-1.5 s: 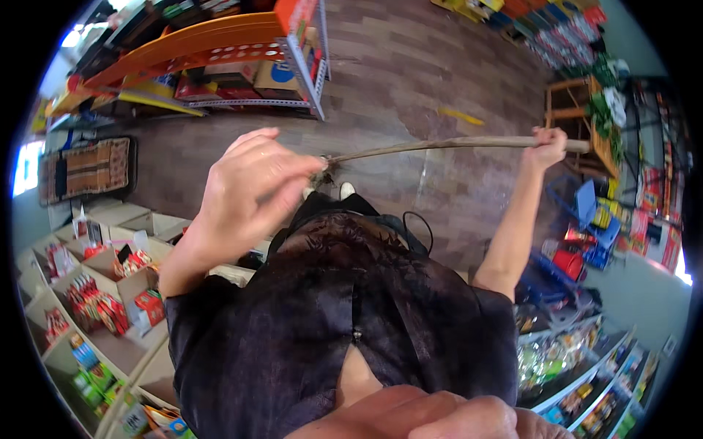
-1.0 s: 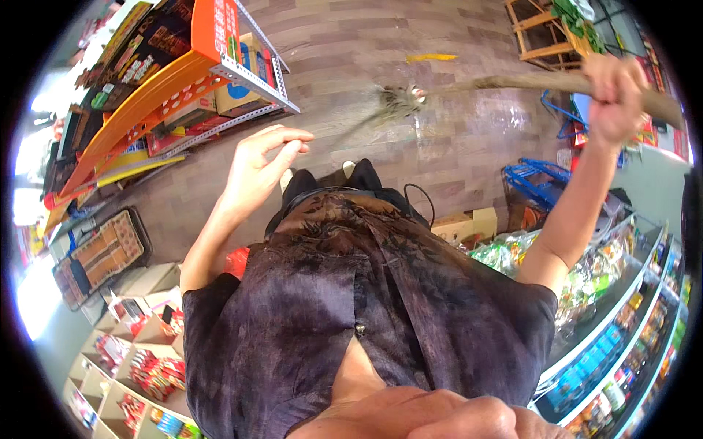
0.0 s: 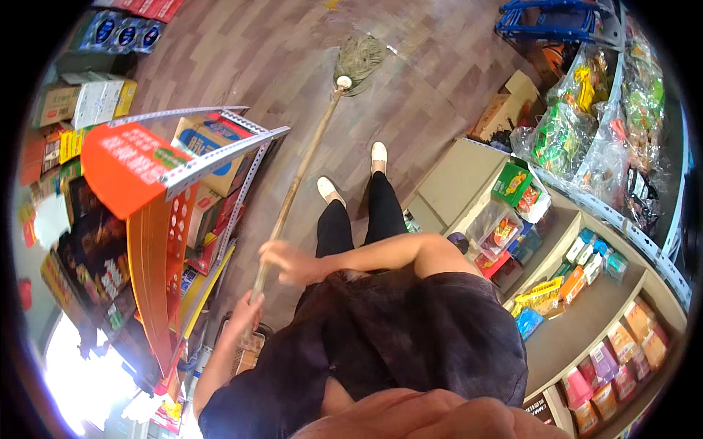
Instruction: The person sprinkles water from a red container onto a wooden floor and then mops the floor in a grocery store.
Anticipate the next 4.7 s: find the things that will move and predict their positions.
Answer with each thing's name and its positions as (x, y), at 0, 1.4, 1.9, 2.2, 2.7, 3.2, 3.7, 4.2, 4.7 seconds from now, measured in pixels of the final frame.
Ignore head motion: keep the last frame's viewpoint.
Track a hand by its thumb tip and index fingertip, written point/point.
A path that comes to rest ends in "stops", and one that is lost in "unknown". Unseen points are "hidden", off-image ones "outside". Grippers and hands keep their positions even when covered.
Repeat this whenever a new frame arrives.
wooden-handled string mop: (304, 165) (363, 145) (404, 118) (470, 60) (338, 107) (311, 81) (346, 6) (287, 123) outside
left hand: (260, 296)/(258, 295) (303, 291)/(296, 291) (340, 226)/(330, 227) (443, 111)/(441, 115) (299, 275)/(290, 274) (281, 223)/(274, 223) (331, 78)/(323, 81) (321, 288)/(314, 293) (329, 57)/(320, 68)
right hand: (280, 272)/(268, 258) (320, 226)/(319, 226) (368, 164)/(368, 166) (447, 72)/(443, 73) (302, 181)/(299, 187) (294, 138)/(294, 140) (348, 35)/(347, 37) (296, 201)/(296, 201) (320, 18)/(321, 22)

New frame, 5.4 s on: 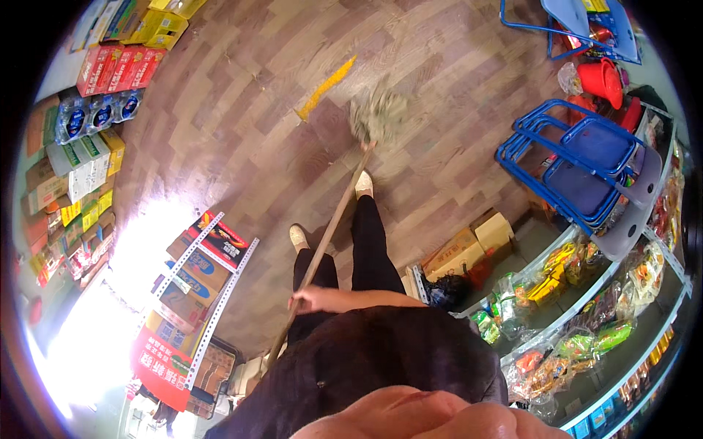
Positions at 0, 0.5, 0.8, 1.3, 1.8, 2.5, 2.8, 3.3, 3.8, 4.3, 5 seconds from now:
wooden-handled string mop: (335, 219) (382, 138) (461, 115) (329, 241) (427, 164) (471, 162) (420, 213) (507, 164) (474, 215) (369, 293) (371, 177)
left hand: (277, 363)/(272, 360) (323, 259)/(314, 259) (433, 215)/(423, 218) (266, 374)/(257, 366) (358, 274)/(346, 272) (401, 286)/(391, 291) (349, 382)/(332, 378) (465, 242)/(459, 242) (406, 316)/(400, 313) (297, 408)/(290, 400) (369, 291)/(364, 290)
right hand: (293, 300)/(292, 304) (356, 171)/(356, 174) (438, 121)/(437, 129) (281, 297)/(278, 297) (387, 198)/(384, 198) (419, 210)/(419, 214) (363, 298)/(362, 300) (474, 177)/(473, 182) (441, 208)/(436, 212) (332, 320)/(328, 319) (346, 229)/(347, 227)

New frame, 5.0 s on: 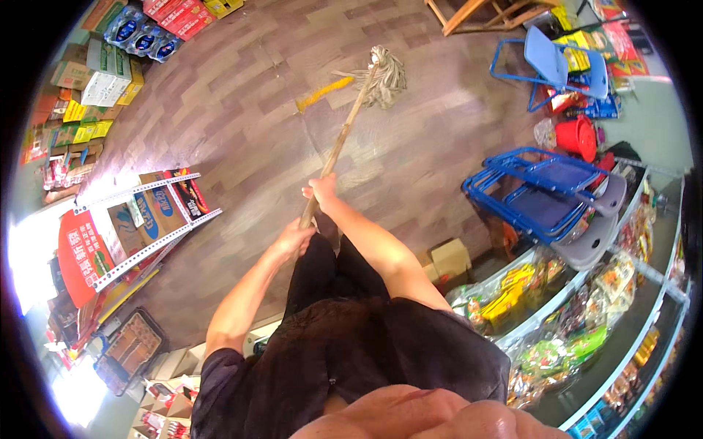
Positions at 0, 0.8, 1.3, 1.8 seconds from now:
wooden-handled string mop: (347, 128) (377, 5) (466, 20) (488, 94)
left hand: (315, 230)/(310, 229) (368, 35)/(373, 49) (461, 67)/(473, 54) (512, 180)/(510, 181)
right hand: (310, 180)/(312, 180) (373, 28)/(375, 32) (511, 98)/(514, 106) (568, 205)/(567, 208)

